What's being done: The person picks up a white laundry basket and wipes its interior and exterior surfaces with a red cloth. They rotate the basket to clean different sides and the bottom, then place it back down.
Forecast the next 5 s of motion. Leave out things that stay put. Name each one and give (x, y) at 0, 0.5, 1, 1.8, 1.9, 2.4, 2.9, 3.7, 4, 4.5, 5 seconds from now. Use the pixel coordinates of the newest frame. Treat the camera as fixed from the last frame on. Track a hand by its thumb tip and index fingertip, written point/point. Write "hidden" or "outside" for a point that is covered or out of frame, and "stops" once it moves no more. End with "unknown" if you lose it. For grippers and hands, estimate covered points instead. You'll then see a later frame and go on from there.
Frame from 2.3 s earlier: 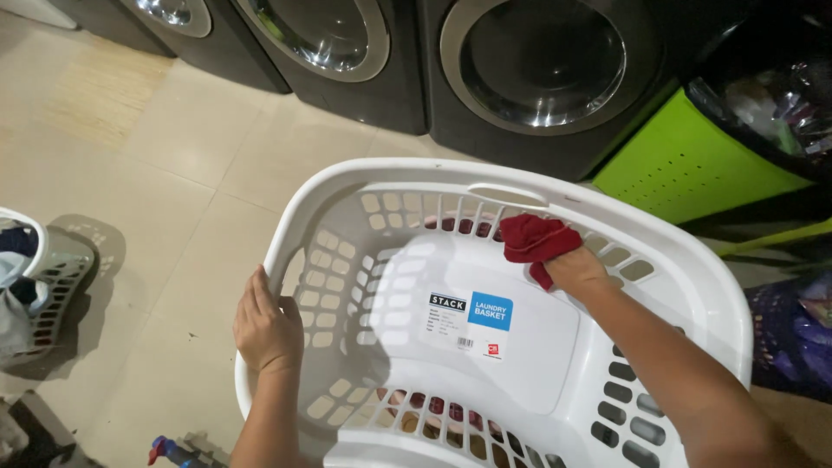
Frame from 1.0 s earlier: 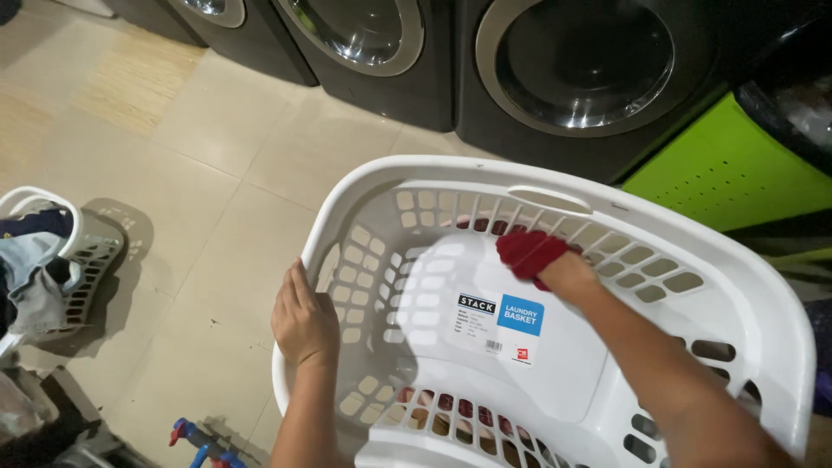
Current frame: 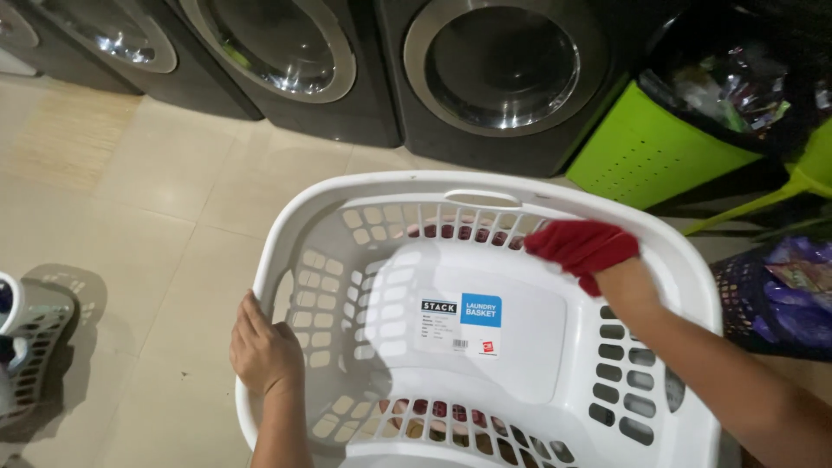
white laundry basket: (474, 325) (481, 326) (472, 331) (473, 334) (474, 335) (473, 345) (446, 346) (453, 317) (452, 307) (459, 300) (459, 309)
red cloth: (582, 247) (560, 280) (658, 261) (579, 289) (573, 298) (643, 321) (532, 399) (640, 360) (641, 333) (579, 339) (613, 348)
left hand: (260, 330)/(247, 296) (262, 330)/(247, 295) (258, 320)/(244, 292) (263, 319)/(242, 293) (253, 317)/(243, 293) (267, 303)/(247, 277) (507, 356)/(520, 358) (716, 414)/(680, 429) (678, 346)/(669, 368) (611, 333)/(593, 333) (674, 355)/(641, 356)
right hand: (591, 275)/(590, 261) (574, 320)/(567, 318) (669, 305)/(662, 310) (586, 325)/(584, 323) (581, 333)/(575, 334) (645, 371)/(635, 376) (534, 406)/(548, 351) (696, 374)/(672, 362) (697, 374)/(667, 367) (705, 364)/(679, 353) (713, 365)/(689, 354)

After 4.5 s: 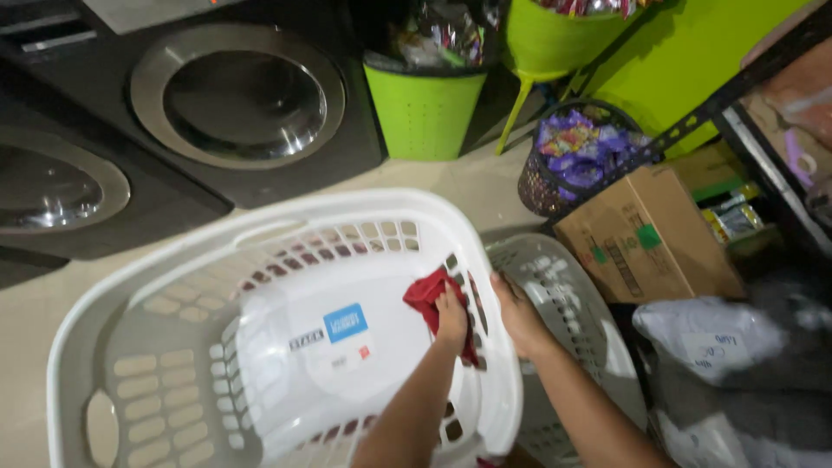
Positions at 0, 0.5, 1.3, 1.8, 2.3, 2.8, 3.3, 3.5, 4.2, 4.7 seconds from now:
red cloth: (435, 299) (438, 298) (454, 327) (466, 383) (473, 339) (452, 332) (478, 350) (501, 362) (574, 394) (493, 316)
left hand: (449, 281)/(447, 286) (468, 279)/(467, 288) (482, 334)/(477, 345) (464, 397)/(461, 391) (501, 354)/(495, 334) (466, 318)/(475, 328) (498, 344)/(521, 349) (533, 357)/(516, 346) (522, 425)/(502, 356) outside/(496, 369)
right hand: (494, 271)/(486, 270) (499, 268)/(492, 266) (493, 265)/(489, 263) (519, 324)/(511, 319) (523, 328)/(502, 330) (534, 337)/(504, 344) (532, 334)/(514, 323) (528, 334)/(529, 309) (614, 368)/(614, 343) (494, 293)/(492, 251)

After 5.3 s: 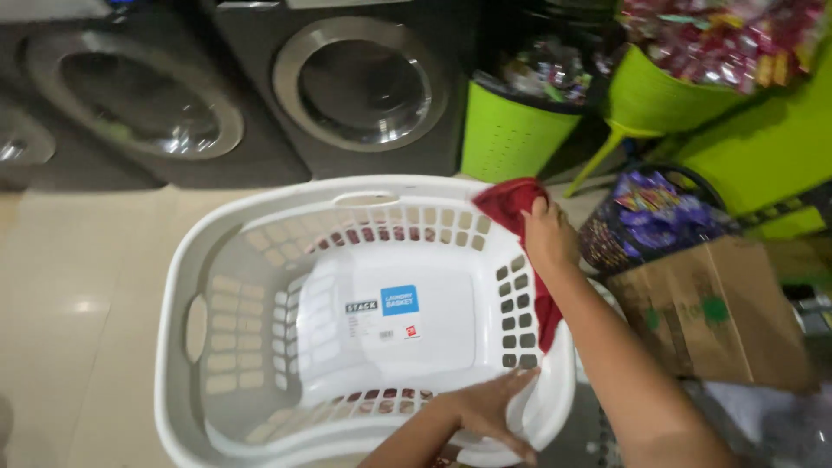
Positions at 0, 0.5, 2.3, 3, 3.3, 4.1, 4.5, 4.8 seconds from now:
white laundry basket: (370, 319) (394, 310) (343, 313) (347, 318) (336, 322) (383, 325) (391, 311) (394, 306)
red cloth: (517, 221) (489, 262) (438, 366) (178, 394) (184, 314) (225, 464) (238, 432) (335, 418)
left hand: (528, 452)/(530, 364) (268, 320)/(261, 294) (204, 349)/(166, 320) (131, 357)/(193, 328) (120, 355)/(166, 347) (185, 337)/(195, 337) (189, 322)/(180, 337) (195, 317)/(181, 332)
right hand: (525, 214)/(538, 209) (472, 274)/(468, 253) (432, 370)/(452, 379) (164, 427)/(188, 397) (170, 347)/(193, 306) outside outside/(214, 439) (345, 455)/(317, 443)

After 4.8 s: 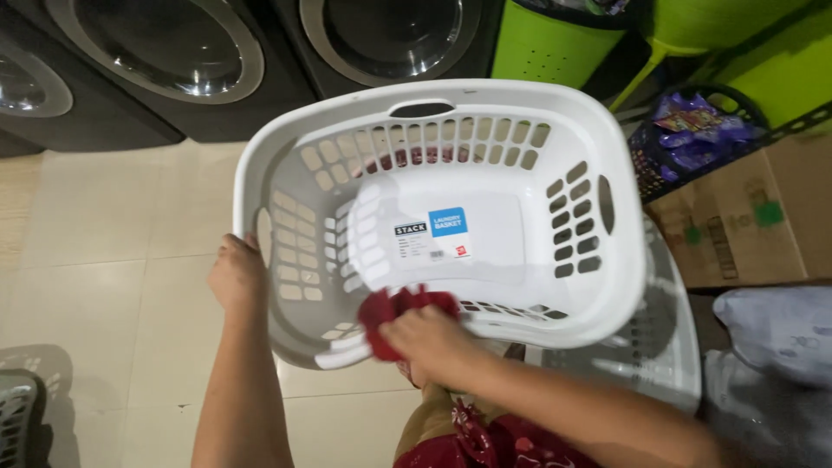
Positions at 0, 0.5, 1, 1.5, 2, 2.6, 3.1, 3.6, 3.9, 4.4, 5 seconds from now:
white laundry basket: (439, 227) (430, 229) (436, 225) (442, 220) (450, 212) (447, 212) (439, 199) (434, 194) (445, 200) (452, 222) (453, 212)
red cloth: (403, 316) (581, 304) (582, 168) (602, 221) (577, 138) (448, 98) (290, 160) (283, 161) (356, 121) (533, 104) (618, 177)
left hand: (250, 236)/(237, 251) (245, 236)/(236, 252) (262, 242)/(238, 250) (266, 235)/(242, 232) (266, 247)/(249, 247) (275, 254)/(250, 246) (276, 258)/(251, 250) (273, 255)/(249, 252) (273, 253)/(249, 252) (264, 250)/(246, 251) (267, 226)/(249, 225)
right hand: (415, 347)/(388, 338) (618, 345)/(587, 311) (607, 204)/(598, 172) (592, 256)/(631, 226) (594, 141)/(620, 92) (463, 88)/(456, 75) (300, 140)/(286, 132) (302, 133)/(274, 124) (396, 95)/(370, 83) (569, 111)/(573, 80) (624, 205)/(659, 206)

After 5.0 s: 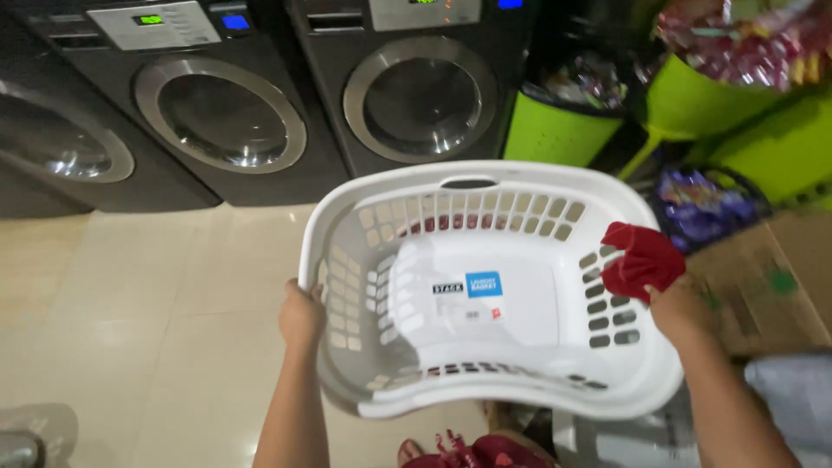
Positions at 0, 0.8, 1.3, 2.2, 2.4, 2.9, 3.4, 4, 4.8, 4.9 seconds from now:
white laundry basket: (487, 286) (565, 254) (592, 294) (604, 323) (612, 312) (603, 284) (598, 313) (557, 286) (543, 298) (547, 297)
red cloth: (641, 260) (809, 257) (618, 273) (788, 304) (828, 343) (575, 354) (550, 187) (549, 128) outside (796, 131)
left hand: (318, 291)/(301, 289) (343, 271)/(342, 271) (434, 312)/(432, 282) (514, 383)/(469, 291) (508, 363)/(479, 284) (460, 320)/(480, 281) (504, 344)/(464, 287) (459, 309)/(418, 255) (442, 232)/(420, 237) (441, 232)/(419, 238)
right hand: (648, 286)/(682, 288) (823, 294)/outside (603, 317)/(659, 241) outside outside/(803, 306) (492, 421)/(499, 342) (475, 209)/(467, 134) (467, 120)/(489, 128) outside (804, 147)/(732, 123)

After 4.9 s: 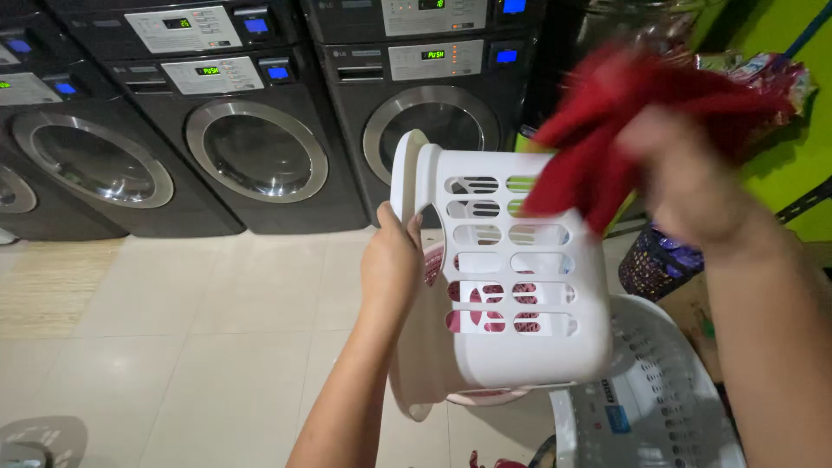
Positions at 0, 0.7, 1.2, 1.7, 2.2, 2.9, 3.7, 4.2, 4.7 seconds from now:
white laundry basket: (501, 273) (487, 283) (490, 296) (487, 291) (482, 295) (470, 296) (486, 299) (491, 303) (479, 310)
red cloth: (630, 124) (484, 200) (497, 206) (416, 222) (493, 242) (476, 245) (531, 321) (488, 342) (498, 350)
left hand: (415, 218)/(399, 225) (401, 240)/(381, 227) (394, 268)/(372, 248) (387, 287)/(369, 255) (382, 284)/(367, 261) (370, 267)/(369, 266) (387, 273)/(389, 276) (388, 288)/(396, 295) (390, 310)/(391, 301)
right hand: (633, 132)/(597, 122) (429, 241)/(421, 192) (490, 154)/(518, 169) (401, 217)/(389, 172) (531, 284)/(520, 240) (428, 293)/(442, 238) (548, 400)/(531, 329) (447, 412)/(443, 344) (496, 382)/(476, 337)

